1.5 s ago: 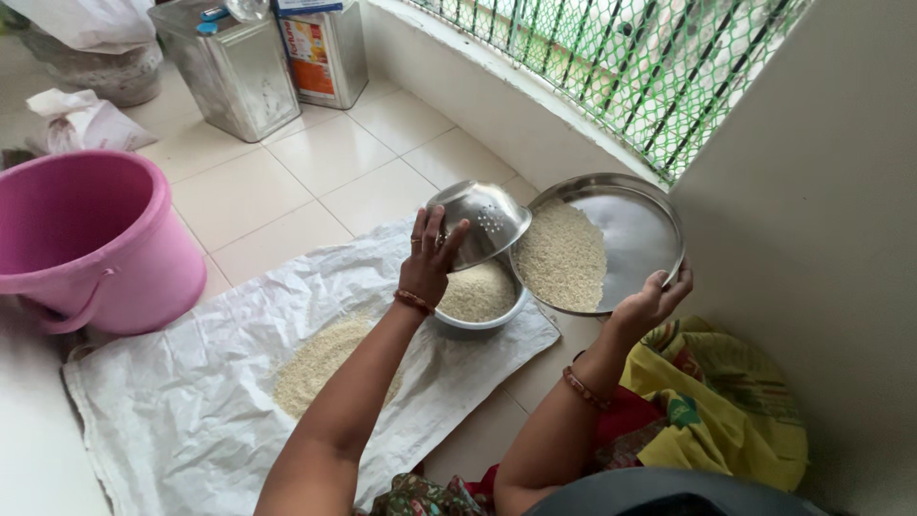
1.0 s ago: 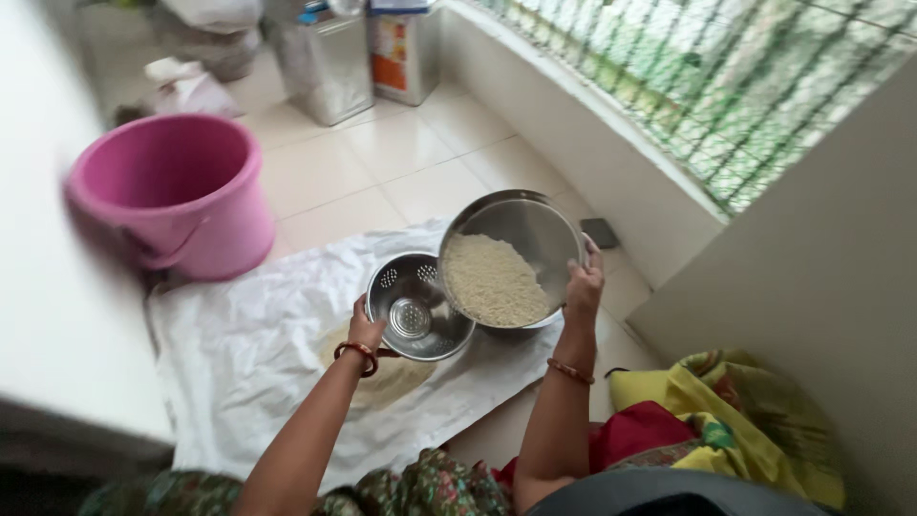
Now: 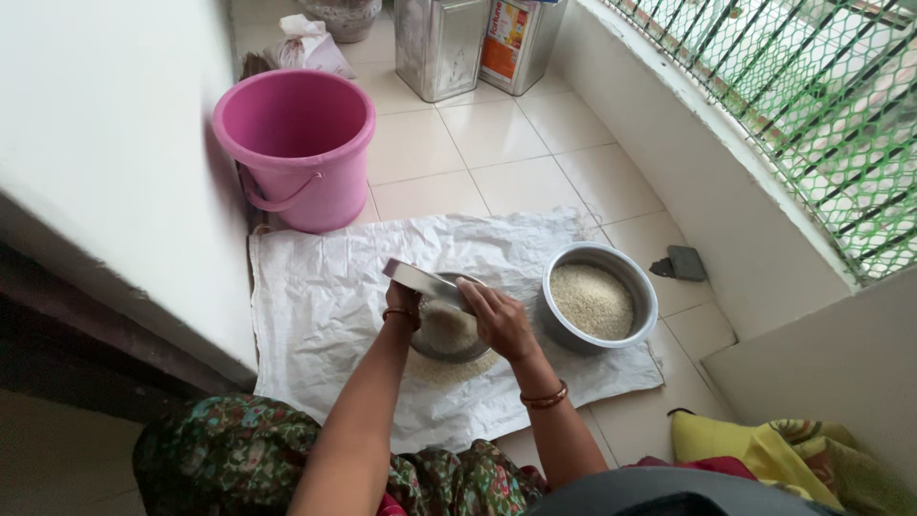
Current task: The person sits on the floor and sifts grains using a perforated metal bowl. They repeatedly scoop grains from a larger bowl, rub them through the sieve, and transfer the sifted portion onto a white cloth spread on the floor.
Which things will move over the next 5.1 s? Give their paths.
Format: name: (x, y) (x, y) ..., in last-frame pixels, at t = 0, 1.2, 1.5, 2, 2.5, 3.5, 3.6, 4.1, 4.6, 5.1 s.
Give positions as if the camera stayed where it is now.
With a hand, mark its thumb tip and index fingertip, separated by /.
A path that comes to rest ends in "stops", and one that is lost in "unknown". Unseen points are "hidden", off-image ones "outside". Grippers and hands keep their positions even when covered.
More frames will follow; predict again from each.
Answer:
perforated steel bowl: (449, 322) (431, 344) (431, 344) (422, 331) (430, 317) (441, 339) (444, 338) (462, 335) stops
round steel plate: (433, 285) (605, 304) stops
yellow printed sack: (788, 459) (788, 459) (788, 459) (788, 459) (788, 459) (788, 459) (788, 459) (843, 496) outside outside
left hand: (400, 264)/(409, 258) outside/(523, 354) (389, 322)/(350, 262) (389, 315)/(375, 301) (399, 319)/(381, 307) (406, 351)/(397, 326) (407, 353)/(396, 329) (588, 386)/(609, 351) (853, 446)/(863, 440) outside
right hand: (474, 301)/(463, 280) (650, 316)/(680, 302) (482, 322)/(499, 314) (463, 344)/(461, 339) (470, 325)/(472, 320) (853, 424)/(856, 430) (879, 488)/(858, 500) (904, 497)/outside outside outside/(916, 458)

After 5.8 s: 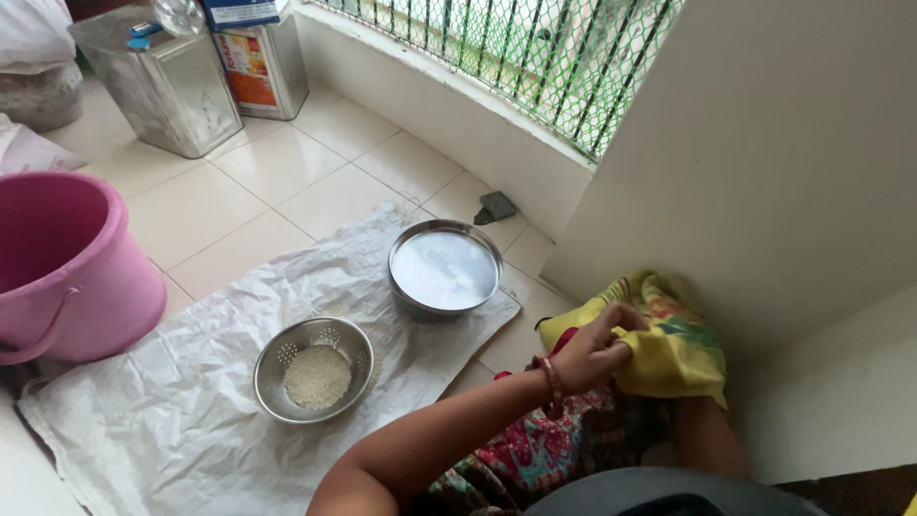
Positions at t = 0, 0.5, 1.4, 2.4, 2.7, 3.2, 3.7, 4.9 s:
yellow printed sack: (652, 341) (644, 353) (665, 327) (614, 335) (619, 334) (614, 336) (630, 307) (661, 343)
left hand: (630, 349)/(646, 319) (589, 411)/(614, 385) (621, 286)/(650, 296) (511, 371)/(519, 370) (503, 368)/(511, 367) (487, 335)/(502, 333) (594, 255)/(592, 232) (596, 322)/(599, 318)
right hand: (665, 291)/(645, 283) (663, 299)/(646, 296) (681, 289)/(668, 293) (315, 329)/(317, 340) (331, 313)/(324, 331) (373, 267)/(377, 290) (667, 313)/(664, 311) (663, 347)/(674, 326)

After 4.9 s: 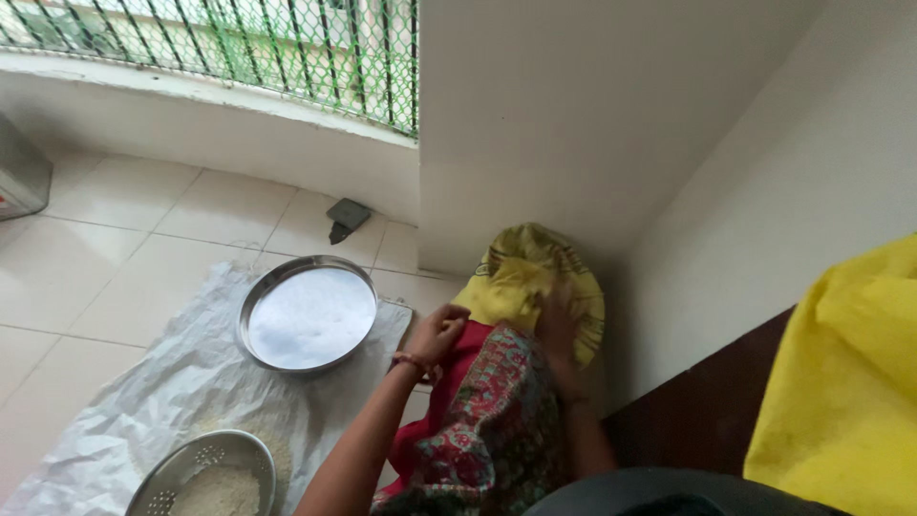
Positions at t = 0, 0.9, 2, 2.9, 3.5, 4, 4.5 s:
perforated steel bowl: (203, 483) (203, 483) (170, 497) (164, 470) (166, 484) (174, 476) (187, 501)
yellow printed sack: (533, 290) (380, 410) stops
left hand: (459, 319)/(462, 311) (364, 464)/(368, 449) outside outside outside outside outside
right hand: (530, 304)/(532, 280) (624, 336)/(625, 334) (164, 483)/(153, 469) (169, 449)/(168, 429) (162, 453)/(152, 438) (176, 444)/(172, 429) (191, 466)/(185, 448)

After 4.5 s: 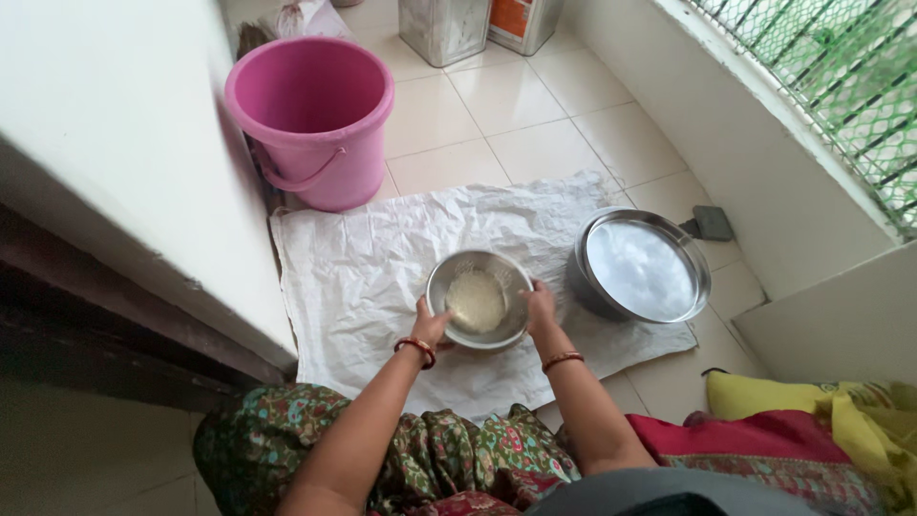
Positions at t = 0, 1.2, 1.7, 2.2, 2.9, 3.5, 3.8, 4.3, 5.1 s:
perforated steel bowl: (480, 300) (480, 304) (480, 306) (481, 308) (479, 307) (490, 292) stops
left hand: (447, 312)/(432, 291) (448, 328)/(435, 294) (445, 329)/(435, 293) (444, 329)/(436, 295) (442, 329)/(432, 295) (450, 317)/(440, 278) stops
right hand: (521, 287)/(524, 273) (480, 327)/(473, 314) (478, 327)/(469, 307) (477, 311)/(476, 289) (461, 318)/(461, 302) (467, 291)/(477, 268) (468, 315)/(469, 299) (479, 307)/(480, 278) (484, 294)/(482, 274)

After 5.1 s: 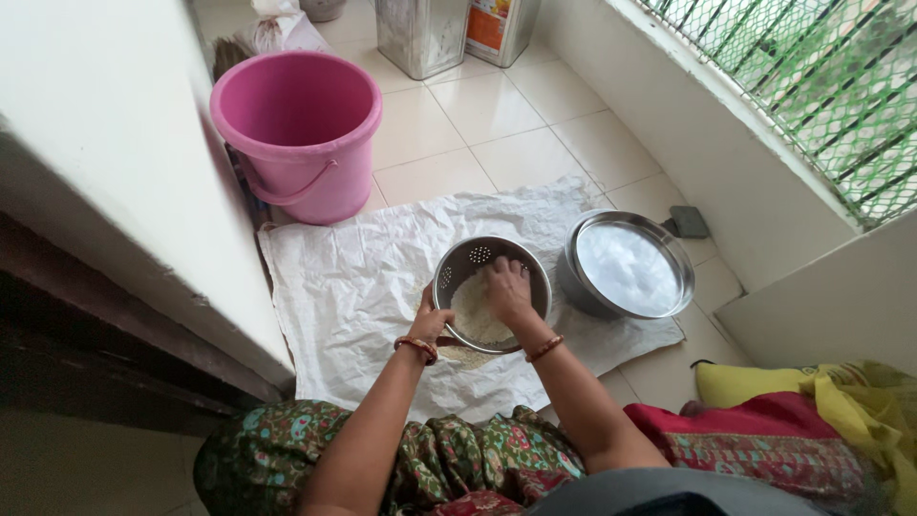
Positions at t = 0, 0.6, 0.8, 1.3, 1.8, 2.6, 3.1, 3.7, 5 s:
perforated steel bowl: (491, 294) (492, 294) (494, 294) (491, 294) (493, 295) (493, 291) (491, 293) (485, 286) (478, 272)
right hand: (481, 300)/(478, 281) (457, 321)/(456, 303) (470, 312)/(474, 282) (455, 322)/(455, 302) (472, 313)/(470, 292) (473, 308)/(476, 281) (465, 316)/(470, 288) (482, 312)/(483, 294) (449, 311)/(450, 303)

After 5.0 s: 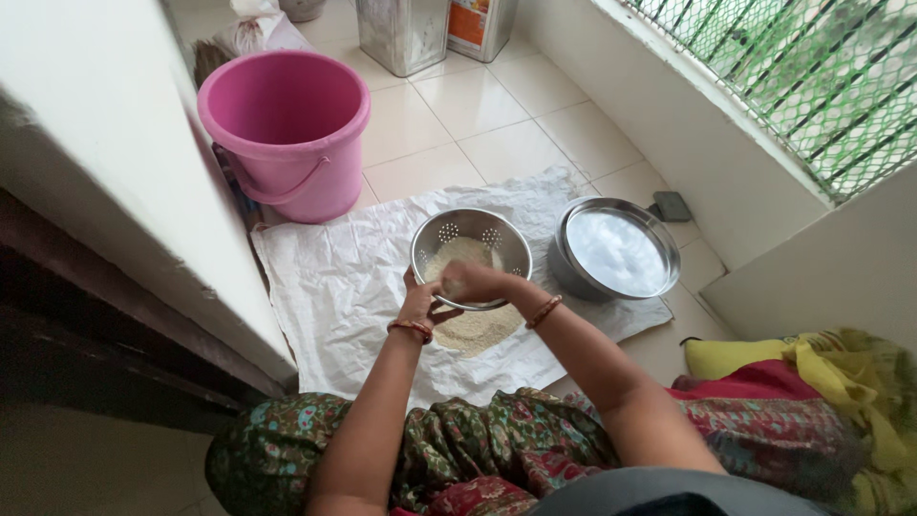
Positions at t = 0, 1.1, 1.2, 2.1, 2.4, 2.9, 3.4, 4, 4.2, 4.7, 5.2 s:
perforated steel bowl: (470, 258) (472, 260) (467, 260) (477, 261) (472, 265) (473, 272) (477, 271) (474, 269) (482, 277) stops
right hand: (443, 298)/(443, 290) (469, 278)/(470, 262) (451, 283)/(456, 268) (467, 283)/(458, 276) (473, 291)/(461, 273) (440, 302)/(438, 280) (452, 312)/(442, 292) (477, 301)/(473, 287) (451, 305)/(443, 287) (468, 289)/(474, 269) (471, 271)/(466, 261)

